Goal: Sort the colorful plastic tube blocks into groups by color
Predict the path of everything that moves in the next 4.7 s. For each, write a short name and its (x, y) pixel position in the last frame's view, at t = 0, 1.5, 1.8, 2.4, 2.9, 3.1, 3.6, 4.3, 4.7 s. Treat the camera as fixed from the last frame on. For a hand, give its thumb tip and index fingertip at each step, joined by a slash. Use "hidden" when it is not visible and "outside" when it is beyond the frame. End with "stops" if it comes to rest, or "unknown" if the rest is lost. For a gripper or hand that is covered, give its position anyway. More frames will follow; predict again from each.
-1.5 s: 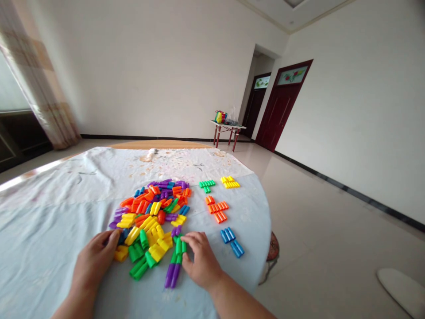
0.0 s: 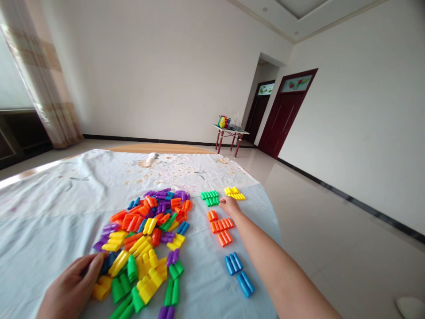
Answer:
green tube block: (176, 269) (176, 271) (178, 267) (185, 263) (194, 238) (218, 204) (223, 199) (219, 197) (221, 201)
right hand: (221, 205)/(218, 203) (181, 263)/(176, 257) (178, 278)/(173, 254) (183, 271)/(180, 251) (195, 246)/(194, 232) (217, 210)/(216, 203) (222, 201)/(222, 200) (218, 200)/(215, 196) (168, 278)/(163, 273)

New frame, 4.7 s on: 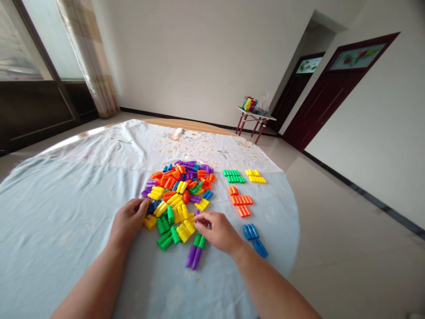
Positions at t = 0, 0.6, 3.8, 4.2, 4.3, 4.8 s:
yellow three-tube block: (185, 231) (192, 222) (256, 178) stops
right hand: (196, 225)/(192, 221) (196, 227)/(192, 219) (274, 191)/(270, 186) (269, 202)/(265, 196) stops

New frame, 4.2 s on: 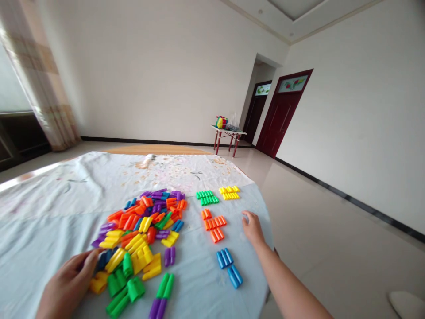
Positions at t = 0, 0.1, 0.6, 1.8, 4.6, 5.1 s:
yellow two-tube block: (170, 239) (170, 239) (170, 239) (170, 239) (240, 196) (237, 197)
left hand: (97, 252)/(99, 255) (98, 252)/(100, 255) (99, 253)/(101, 256) (108, 248)/(107, 255) unknown
right hand: (245, 219)/(241, 213) (244, 219)/(241, 213) (244, 220)/(240, 215) (244, 221)/(240, 217) (247, 199)/(243, 195) (231, 199)/(227, 195)

